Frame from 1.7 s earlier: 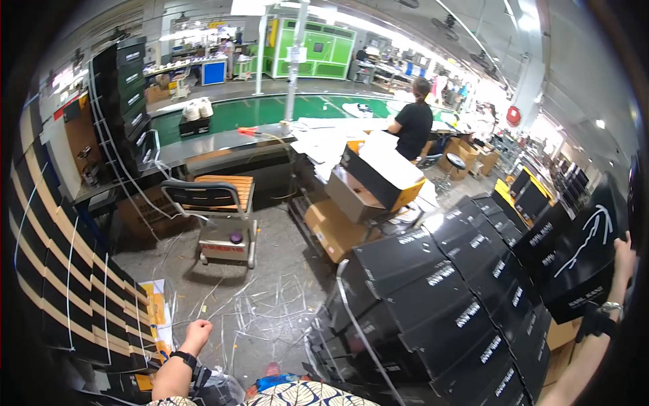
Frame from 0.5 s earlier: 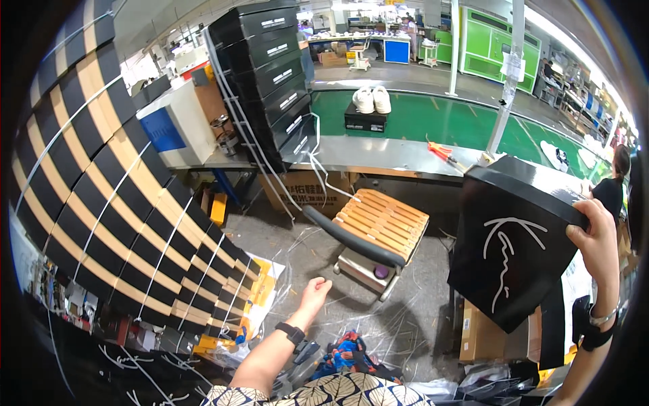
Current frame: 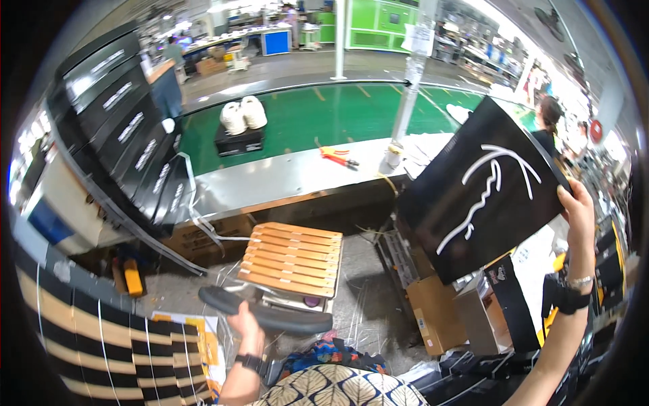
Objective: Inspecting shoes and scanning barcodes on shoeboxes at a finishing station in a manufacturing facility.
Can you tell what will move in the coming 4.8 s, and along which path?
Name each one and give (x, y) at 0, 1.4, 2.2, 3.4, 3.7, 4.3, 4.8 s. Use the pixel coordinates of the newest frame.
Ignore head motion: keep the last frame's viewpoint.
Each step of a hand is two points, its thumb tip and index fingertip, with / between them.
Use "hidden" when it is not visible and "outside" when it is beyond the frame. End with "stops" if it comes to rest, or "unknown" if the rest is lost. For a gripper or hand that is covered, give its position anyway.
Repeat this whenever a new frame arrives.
black Karl Kani shoebox: (479, 191) (446, 124) (416, 135) stops
chair with wooden slatted seat: (289, 266) (282, 239) stops
left hand: (241, 302)/(238, 300) (207, 332)/(208, 345) (212, 297)/(201, 308) (295, 192)/(291, 182) (293, 195)/(288, 184) (293, 186)/(288, 174) (271, 163)/(266, 162)
right hand: (559, 187)/(557, 178) (457, 143)/(456, 146) (390, 174)/(389, 181) (327, 198)/(324, 189) (325, 196)/(322, 188) (325, 187)/(320, 177) unknown

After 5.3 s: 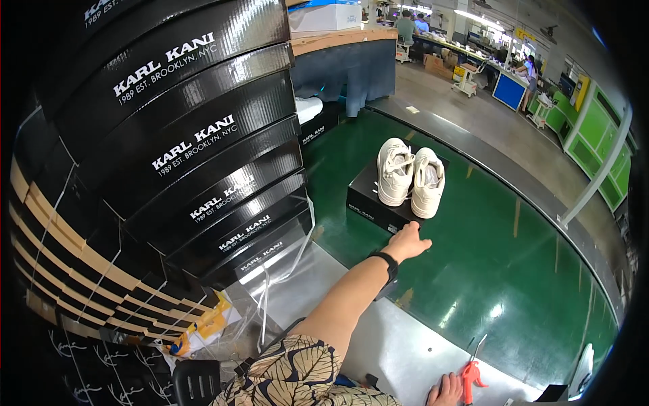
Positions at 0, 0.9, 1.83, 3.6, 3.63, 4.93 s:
white plastic packing strap: (304, 239) (346, 257) (290, 268) (310, 226) (309, 225) (306, 253)
left hand: (425, 244)/(414, 231) (369, 321)/(369, 317) (262, 370)/(259, 361) (315, 257)/(305, 245) (313, 250)/(301, 234) (307, 287)/(298, 283)

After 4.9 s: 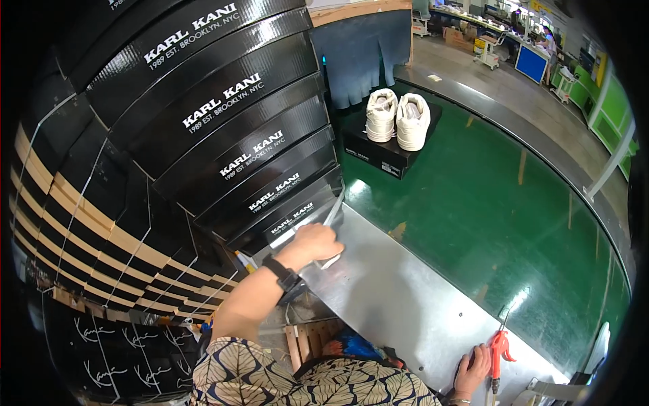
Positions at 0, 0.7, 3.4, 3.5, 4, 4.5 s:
black Karl Kani shoebox: hidden hidden (536, 233) (542, 235) (514, 199) (520, 208)
white plastic packing strap: (333, 215) (345, 247) hidden hidden hidden hidden
left hand: (334, 249)/(325, 246) (349, 292)/(352, 283) (580, 203)/(582, 182) (587, 214)/(584, 193) (527, 140)/(520, 136) (557, 171)/(534, 155)
right hand: (468, 359)/(478, 349) (467, 360)/(477, 351) (453, 347)/(464, 339) (453, 348)/(464, 341) (453, 347)/(463, 340) (462, 355)/(470, 348)

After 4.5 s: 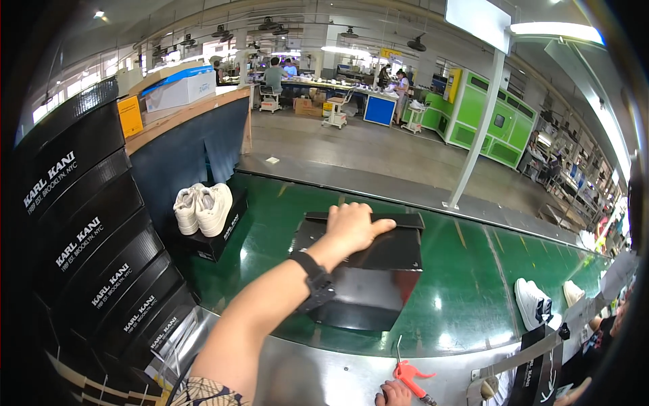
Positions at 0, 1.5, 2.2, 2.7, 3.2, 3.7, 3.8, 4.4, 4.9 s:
black Karl Kani shoebox: (363, 269) (364, 271) (358, 267) (352, 266) (347, 265) (342, 264) (341, 263) (334, 263) (328, 261)
left hand: (391, 224)/(365, 218) (378, 221)/(366, 209) (372, 220)/(359, 207) unknown
right hand: (382, 395)/(386, 387) (367, 391)/(373, 383) stops

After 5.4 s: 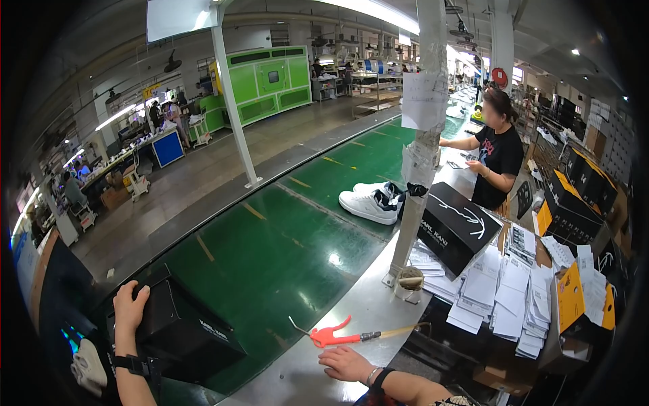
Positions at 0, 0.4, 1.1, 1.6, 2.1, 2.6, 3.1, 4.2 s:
black Karl Kani shoebox: (177, 327) (174, 328) (172, 332) (161, 336) (158, 338) (157, 340) (158, 296) (217, 278)
orange air blow gun: (331, 336) (331, 336) (331, 336) (331, 336) (326, 334) (343, 311) (338, 311) (338, 311)
left hand: (144, 290)/(135, 284) (141, 293)/(132, 285) (138, 297)/(128, 288) (128, 300)/(118, 294) (126, 304)/(117, 295) (124, 309)/(114, 300) (140, 271)/(127, 260) (215, 249)/(197, 240)
right hand: (328, 370)/(322, 362) (328, 370)/(321, 361) (331, 371)/(325, 362) (331, 368)/(325, 361) (344, 349)/(338, 334) (359, 321)/(356, 310) (328, 359)/(325, 343) (328, 360)/(324, 344)

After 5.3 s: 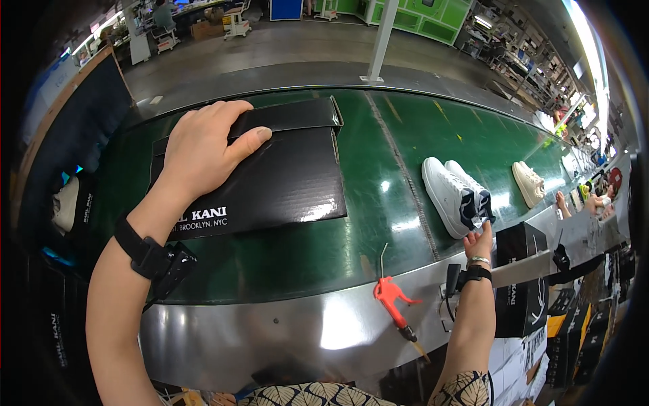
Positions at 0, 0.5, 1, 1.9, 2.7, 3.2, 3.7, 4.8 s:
black Karl Kani shoebox: (253, 167) (240, 183) (230, 216) (206, 217) (192, 214) (187, 212) (176, 212) (161, 256)
barcode label sticker: (481, 222) (451, 157) (324, 190) (269, 221) (257, 241) (250, 239) (234, 238) (213, 286)
left hand: (264, 133)/(245, 110) (261, 151)/(261, 123) (279, 215)/(276, 181) (253, 225)/(243, 224) (238, 231)/(213, 231) (231, 231)/(206, 232) (220, 231)/(187, 230) (206, 285)/(188, 224)
right hand: (489, 219)/(481, 225) (471, 180)/(467, 164) (305, 304)/(353, 225) (304, 225)/(324, 168) (284, 222)/(298, 191) (277, 221)/(290, 191) (242, 247)/(265, 182) (258, 281)/(264, 236)

